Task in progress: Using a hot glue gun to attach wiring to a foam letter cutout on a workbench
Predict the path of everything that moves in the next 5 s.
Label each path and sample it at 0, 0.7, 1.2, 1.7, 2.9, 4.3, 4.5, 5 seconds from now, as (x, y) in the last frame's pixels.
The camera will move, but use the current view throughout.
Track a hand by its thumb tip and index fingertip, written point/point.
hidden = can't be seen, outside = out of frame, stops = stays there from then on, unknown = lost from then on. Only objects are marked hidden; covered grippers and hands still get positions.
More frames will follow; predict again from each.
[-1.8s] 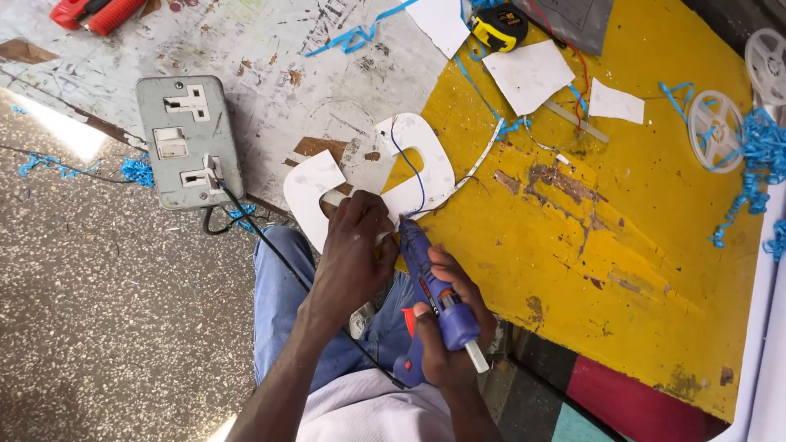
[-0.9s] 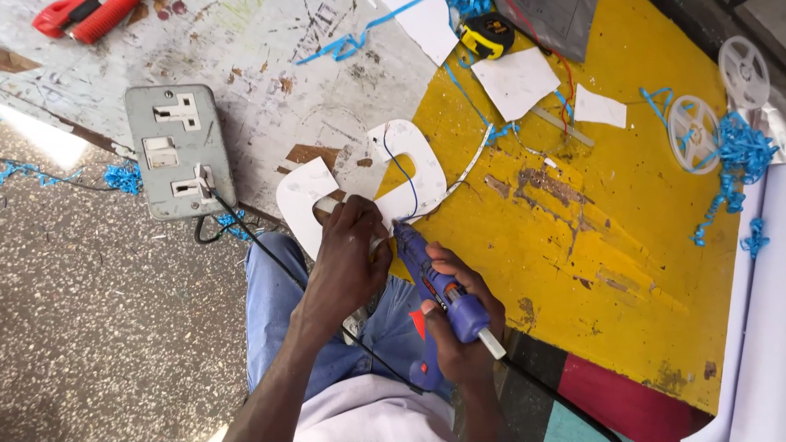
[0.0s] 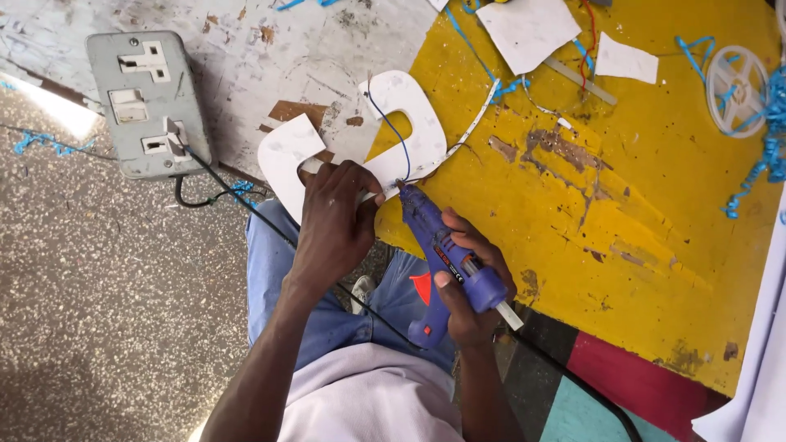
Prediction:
purple hot glue gun: (450, 255) (439, 253) (438, 250) (433, 257) (421, 255) stops
left hand: (381, 192)/(376, 196) (371, 205)/(377, 199) (369, 206)/(375, 200) (370, 205)/(375, 200) (370, 207)/(375, 202) (390, 193)/(385, 182) stops
right hand: (436, 270)/(452, 237) (429, 269)/(439, 236) (425, 269)/(437, 238) (423, 274)/(436, 245) (408, 273)/(410, 244) (399, 266)/(422, 241) (400, 266)/(423, 240) (393, 268)/(418, 241)

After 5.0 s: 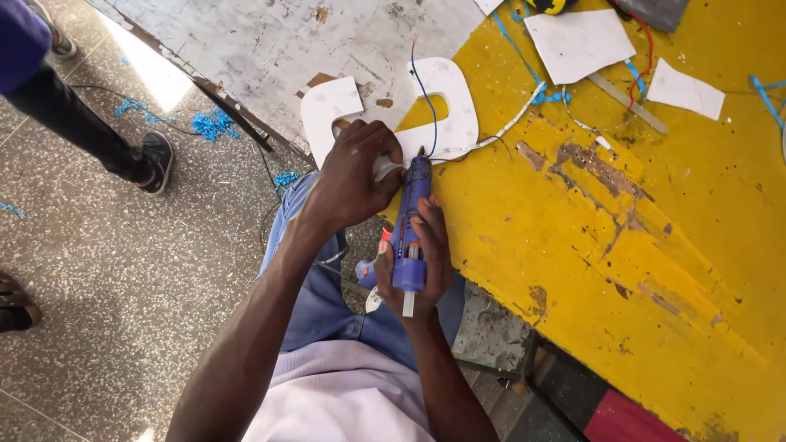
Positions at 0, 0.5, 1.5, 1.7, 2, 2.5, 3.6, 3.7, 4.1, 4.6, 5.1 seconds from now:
purple hot glue gun: (410, 231) (408, 233) (404, 230) (402, 231) (391, 238) (371, 249) (314, 233) (312, 235) (313, 252) (297, 261) (437, 275)
grey metal power socket box: hidden hidden hidden hidden (251, 265) (221, 265) (169, 307) (184, 283) (159, 325) (267, 280) (262, 272)
white LED strip with wires: (430, 160) (402, 166) stops
left hand: (401, 175)/(397, 163) (248, 181)/(239, 166) (290, 252)/(289, 249) (291, 253)/(287, 250) (270, 250)/(269, 246) (242, 232)/(242, 230) (283, 270)/(288, 266) (284, 273)/(299, 270) (286, 294)/(295, 283) (307, 290)/(290, 230) (289, 285)/(267, 230)
right hand: (385, 243)/(413, 219) (382, 243)/(415, 217) (377, 241)/(413, 215) (375, 240)/(408, 217) (363, 250)/(399, 226) (344, 270)/(379, 238) (287, 261)/(286, 249) (289, 261)/(286, 252) (291, 279)/(291, 283) (266, 290)/(277, 291) (409, 287)/(421, 287)

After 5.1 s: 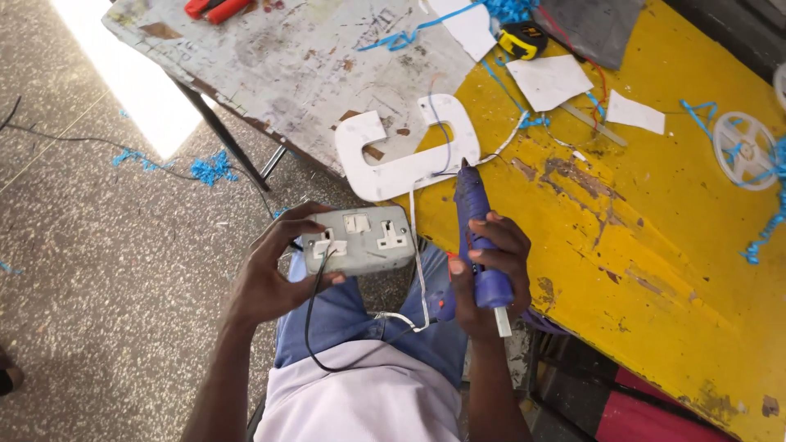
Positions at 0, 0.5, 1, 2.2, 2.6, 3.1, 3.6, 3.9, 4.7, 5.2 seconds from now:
purple hot glue gun: (479, 246) (547, 263) (577, 261) (529, 225) (565, 257) (578, 262) (582, 266) (571, 278) (545, 259) (568, 256)
white foam letter C: (415, 169) (476, 148) (482, 143) (478, 138) (551, 153) (533, 155) (563, 155) (520, 135) (499, 174) (513, 172)
grey metal power socket box: (357, 239) (490, 200) (414, 164) (392, 108) (493, 183) (510, 185) stops
left hand: (342, 278)/(322, 230) (458, 242)/(454, 205) (364, 204)/(372, 161) (378, 141)/(363, 102) (473, 218)/(462, 177) (499, 200)/(523, 156) (509, 178)/(563, 134) (447, 171)/(499, 130) (471, 191)/(489, 167) (517, 181)/(531, 159)
right hand: (457, 258)/(466, 258) (532, 267)/(542, 269) (580, 272)/(590, 267) (522, 227)/(530, 223) (567, 262)/(575, 259) (580, 269)/(584, 269) (582, 275)/(590, 274) (578, 301)/(585, 293) (581, 277)/(570, 261) (617, 283)/(591, 255)

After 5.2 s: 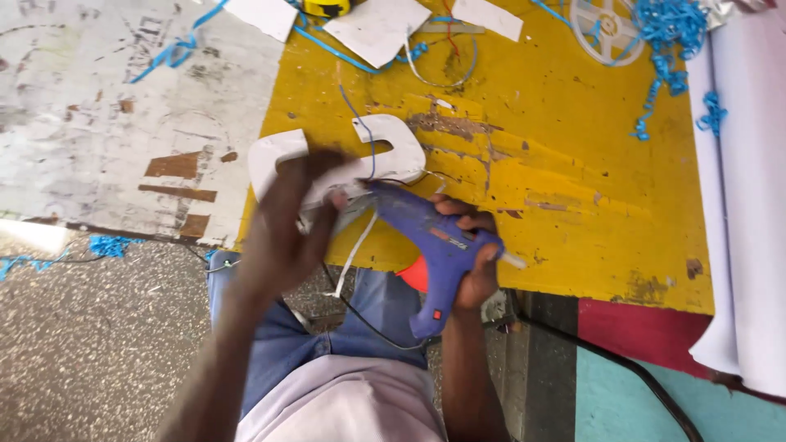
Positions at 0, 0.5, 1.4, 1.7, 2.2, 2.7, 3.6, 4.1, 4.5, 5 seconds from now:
purple hot glue gun: (440, 239) (428, 253) (416, 238) (407, 235) (402, 229) (422, 223) (432, 244) (492, 226) (479, 197) (463, 191)
white foam letter C: (346, 174) (343, 179) (342, 185) (344, 187) (346, 189) (352, 193) (352, 190) stops
white LED strip with wires: (375, 215) (375, 215) (343, 191) (333, 182) (329, 182) (340, 186) (351, 197) (355, 198) (371, 194) (366, 193)
left hand: (336, 197)/(347, 162) (327, 209)/(333, 173) (355, 216)/(344, 215) (345, 217)/(346, 203) (343, 219)/(349, 207) (353, 223)/(353, 209) (354, 216)/(356, 211) (347, 214)/(354, 209) (352, 215)/(351, 207) (355, 215)/(356, 197)
right hand: (493, 250)/(462, 228) (452, 267)/(450, 258) (447, 254)/(448, 243) (441, 257)/(442, 248) (433, 271)/(434, 260) (452, 264)/(446, 255) (463, 261)/(457, 253) (497, 237)/(514, 227) (416, 210)/(430, 176) (420, 183)/(419, 181)

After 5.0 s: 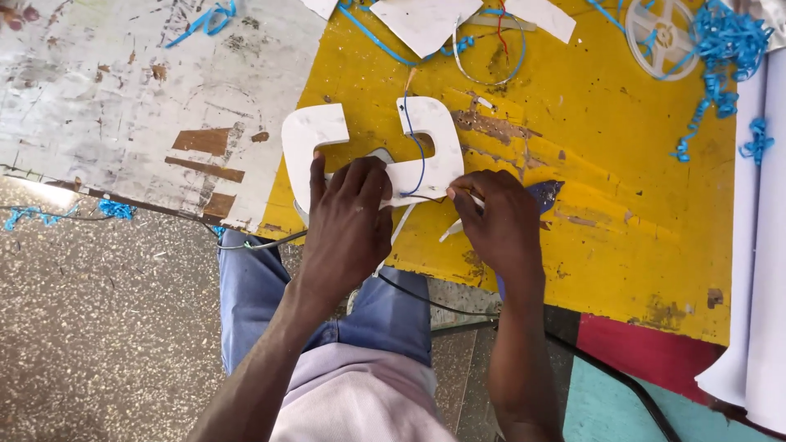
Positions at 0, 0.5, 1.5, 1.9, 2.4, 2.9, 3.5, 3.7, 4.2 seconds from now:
left hand: (383, 212)/(387, 194) (386, 209)/(386, 196) (395, 205)/(385, 201) (397, 205)/(386, 199) (396, 204)/(385, 203) (401, 202)/(389, 197) (393, 201)/(391, 202) stops
right hand: (454, 187)/(452, 185) (462, 189)/(446, 200) (421, 186)/(416, 186) (411, 192)/(414, 188) (412, 188)/(408, 190) (417, 190)/(413, 192) stops

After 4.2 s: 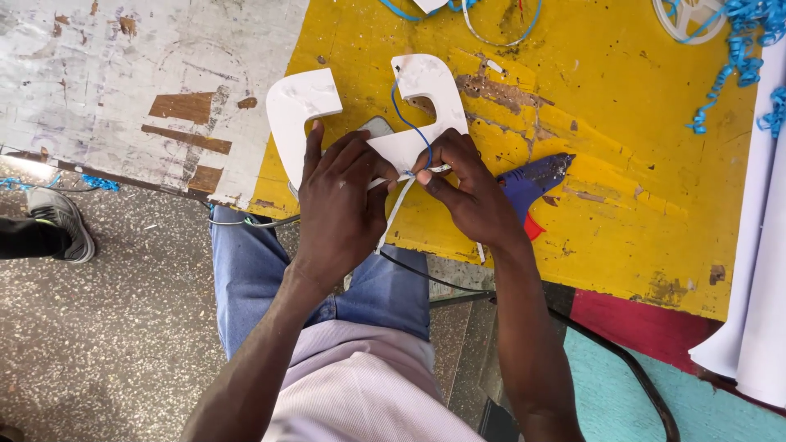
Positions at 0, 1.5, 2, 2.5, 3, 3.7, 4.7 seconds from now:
white foam letter C: (378, 149) (381, 153) (388, 148) (380, 143) (267, 70) (233, 85) (122, 92)
white LED strip with wires: (410, 174) (422, 198) (448, 227) (507, 217) (524, 166) (411, 153) (387, 166)
left hand: (393, 175)/(394, 177) (389, 178)/(395, 160) (421, 223)/(398, 153) (365, 176)/(360, 124) (273, 126)/(225, 78) (245, 150)/(185, 114) (66, 233)/(78, 195)
right hand: (420, 168)/(416, 171) (422, 205)/(425, 193) (454, 242)/(462, 233) (515, 234)/(511, 215) (583, 203)/(571, 170) (401, 173)/(369, 188) (169, 181)/(181, 140)

